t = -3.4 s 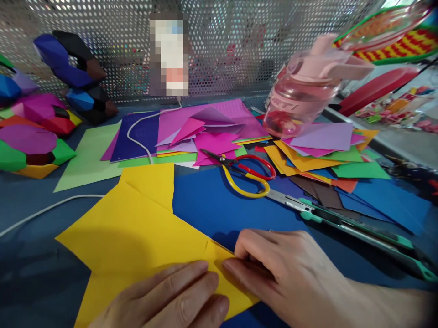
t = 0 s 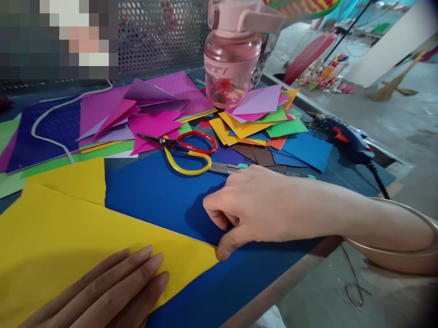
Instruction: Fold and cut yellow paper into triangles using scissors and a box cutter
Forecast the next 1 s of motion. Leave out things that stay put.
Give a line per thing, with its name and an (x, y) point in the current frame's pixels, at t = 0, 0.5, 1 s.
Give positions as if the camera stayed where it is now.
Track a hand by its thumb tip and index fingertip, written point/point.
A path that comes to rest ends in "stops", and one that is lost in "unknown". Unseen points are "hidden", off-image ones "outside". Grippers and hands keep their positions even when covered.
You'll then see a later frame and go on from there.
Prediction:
yellow paper strip: (89, 246) (92, 248) (80, 252)
right hand: (220, 258)/(231, 230) (196, 251)/(226, 255) (194, 253)/(219, 251)

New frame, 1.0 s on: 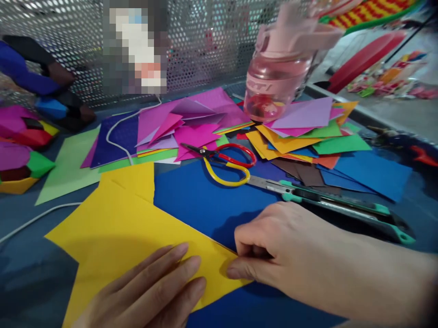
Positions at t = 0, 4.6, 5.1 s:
yellow paper strip: (136, 241) (135, 242) (142, 235)
right hand: (229, 267)/(256, 271) (259, 262)/(197, 282) (232, 258)/(203, 269)

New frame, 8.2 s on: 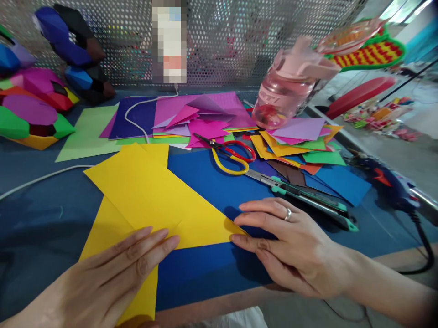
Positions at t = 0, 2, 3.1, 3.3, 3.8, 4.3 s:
yellow paper strip: (156, 199) (87, 78) outside outside outside outside
left hand: (156, 299)/(178, 251) (128, 152)/(87, 67) (97, 125)/(148, 131) (90, 113)/(138, 130) (102, 126)/(145, 135) (150, 180)/(154, 145)
right hand: (264, 248)/(239, 242) (148, 166)/(154, 167) (139, 188)/(162, 197) (139, 204)/(164, 191) (152, 185)/(173, 182) (164, 174)/(172, 178)

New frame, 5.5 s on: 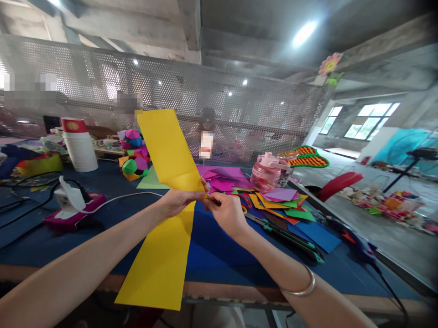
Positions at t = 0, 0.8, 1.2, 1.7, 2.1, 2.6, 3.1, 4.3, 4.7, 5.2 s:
yellow paper strip: (169, 153) (180, 154) (176, 150) (175, 151) (173, 148) (183, 143) (189, 140) (185, 152) (181, 151) (185, 160)
left hand: (207, 193)/(205, 184) (206, 193)/(204, 188) (207, 192)/(203, 186) (205, 190)/(201, 184) (205, 190)/(201, 186) (198, 178)/(196, 169) (199, 180)/(192, 155) (195, 174)/(189, 174) stops
right hand: (201, 198)/(204, 208) (203, 195)/(209, 207) (201, 197)/(214, 206) (209, 190)/(209, 204) (208, 191)/(207, 202) (215, 189)/(212, 193) (223, 184)/(219, 189) (214, 186)/(216, 191) stops

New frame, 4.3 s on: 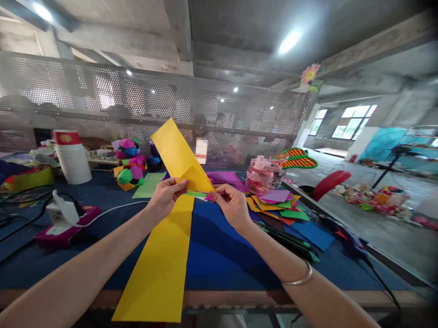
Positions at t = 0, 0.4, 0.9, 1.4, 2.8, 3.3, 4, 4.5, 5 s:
yellow paper strip: (180, 159) (176, 159) (180, 167) (179, 166) (185, 167) (158, 144) (167, 153) stops
left hand: (191, 181)/(185, 181) (190, 180)/(183, 181) (191, 181)/(184, 183) (191, 182)/(186, 185) (196, 184)/(194, 178) (205, 193)/(200, 193) (203, 192)/(199, 193) stops
right hand: (210, 191)/(212, 196) (210, 189)/(217, 194) (209, 189)/(216, 195) (210, 190)/(217, 197) (215, 188)/(226, 190) (204, 196)/(216, 194) (203, 197)/(211, 192) stops

